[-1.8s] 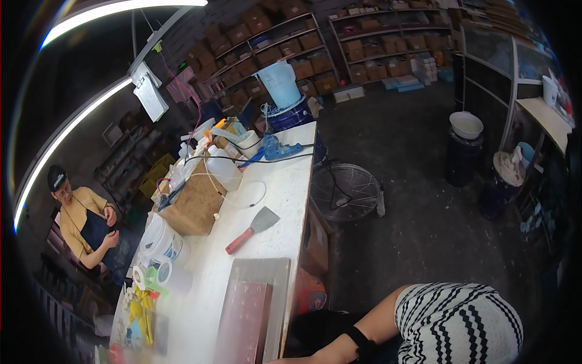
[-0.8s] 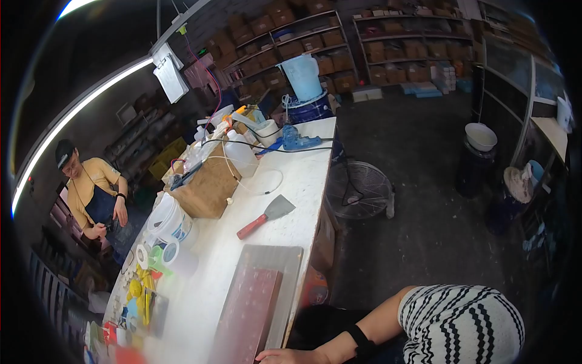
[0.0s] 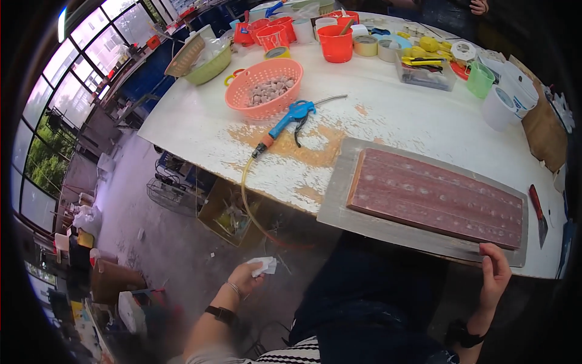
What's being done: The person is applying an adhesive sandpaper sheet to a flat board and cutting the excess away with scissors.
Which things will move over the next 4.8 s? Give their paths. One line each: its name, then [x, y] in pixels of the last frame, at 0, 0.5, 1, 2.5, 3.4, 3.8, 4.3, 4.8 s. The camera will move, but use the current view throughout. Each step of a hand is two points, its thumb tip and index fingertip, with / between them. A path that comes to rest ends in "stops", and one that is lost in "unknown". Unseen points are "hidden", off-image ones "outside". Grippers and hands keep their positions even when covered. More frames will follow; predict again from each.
crumpled white paper: [263, 266] [228, 206] stops
left hand: [262, 264]/[266, 264] [198, 211]/[202, 220] [235, 199]/[214, 187] [348, 209]/[344, 138] [334, 193]/[322, 154] [327, 184]/[320, 162] [227, 103]/[223, 108] [247, 95]/[246, 85]
right hand: [485, 259]/[484, 250] [490, 257]/[487, 251] [489, 249]/[498, 236] [491, 251]/[520, 223] [485, 101]/[483, 97] [432, 91]/[430, 82] [471, 109]/[469, 93] [525, 186]/[529, 170]

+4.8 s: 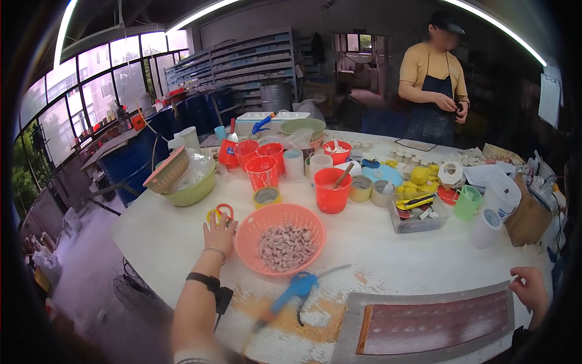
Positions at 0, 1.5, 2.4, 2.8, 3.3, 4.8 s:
scissors with red and yellow handles: [221, 216] outside outside outside outside hidden
small dark red sandpaper sheet: hidden hidden hidden hidden [297, 347] outside
left hand: [233, 236]/[231, 223] outside [324, 330]/[323, 328] [327, 326]/[327, 327] [296, 358]/[299, 359] outside
right hand: [511, 290]/[514, 275] outside outside outside outside outside

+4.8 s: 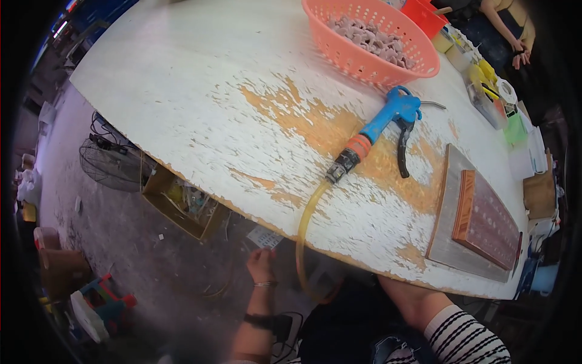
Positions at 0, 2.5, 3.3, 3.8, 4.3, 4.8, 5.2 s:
scissors with red and yellow handles: hidden [522, 264] [507, 273] [514, 271] [514, 277] stops
small dark red sandpaper sheet: [266, 237] hidden [494, 181] [483, 203] [517, 270] [516, 272] [514, 286]
right hand: [324, 251]/[308, 270] [512, 275]/[516, 271] [503, 277]/[506, 277] [509, 279]/[512, 276] [513, 285]/[518, 259] [519, 284]/[509, 277] [514, 295]/[518, 291]

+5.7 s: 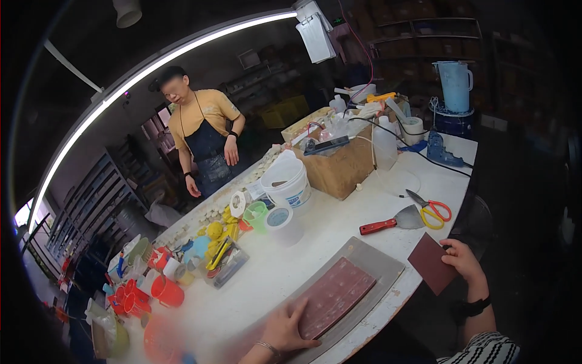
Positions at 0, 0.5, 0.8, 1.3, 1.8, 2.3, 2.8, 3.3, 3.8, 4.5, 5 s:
small dark red sandpaper sheet: [432, 263] [414, 282] [386, 299] [380, 299] [372, 305] [375, 308] stops
long red sanding board on gray base plate: [309, 314] [300, 311] [291, 313] [295, 315] [290, 319] [294, 321] [292, 322] stops
left hand: [317, 342]/[305, 299] [299, 341]/[283, 295] [294, 343]/[277, 297] [298, 341]/[283, 297] [298, 348]/[266, 312] outside/[213, 363] outside outside outside outside/[212, 361] [179, 363]/[171, 363]
right hand: [443, 258]/[441, 242] [424, 278]/[421, 267] [394, 293]/[395, 285] [375, 326]/[376, 309] [373, 300]/[372, 287] [369, 287]/[366, 263] [367, 280]/[368, 259] [370, 279]/[370, 264] [372, 282]/[370, 269] [381, 267]/[377, 257] [378, 272]/[376, 262]

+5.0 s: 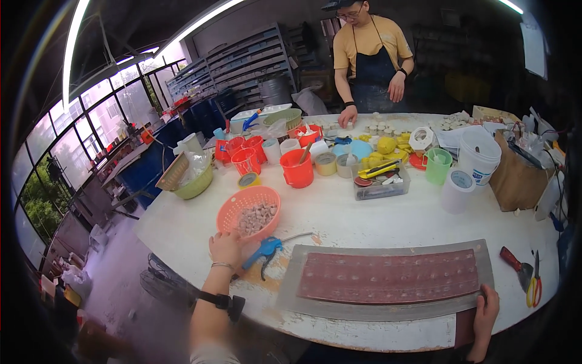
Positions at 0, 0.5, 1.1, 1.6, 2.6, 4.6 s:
pink basket of small stones: [249, 214] [215, 200] stops
blue air blow gun with hose: [262, 252] [262, 252] [244, 251] [178, 241] [178, 231] [178, 231]
left hand: [248, 242]/[239, 237] [221, 224]/[209, 214] [230, 278]/[224, 273] [180, 261]/[171, 258] [256, 288]/[246, 276] [259, 288]/[249, 280]

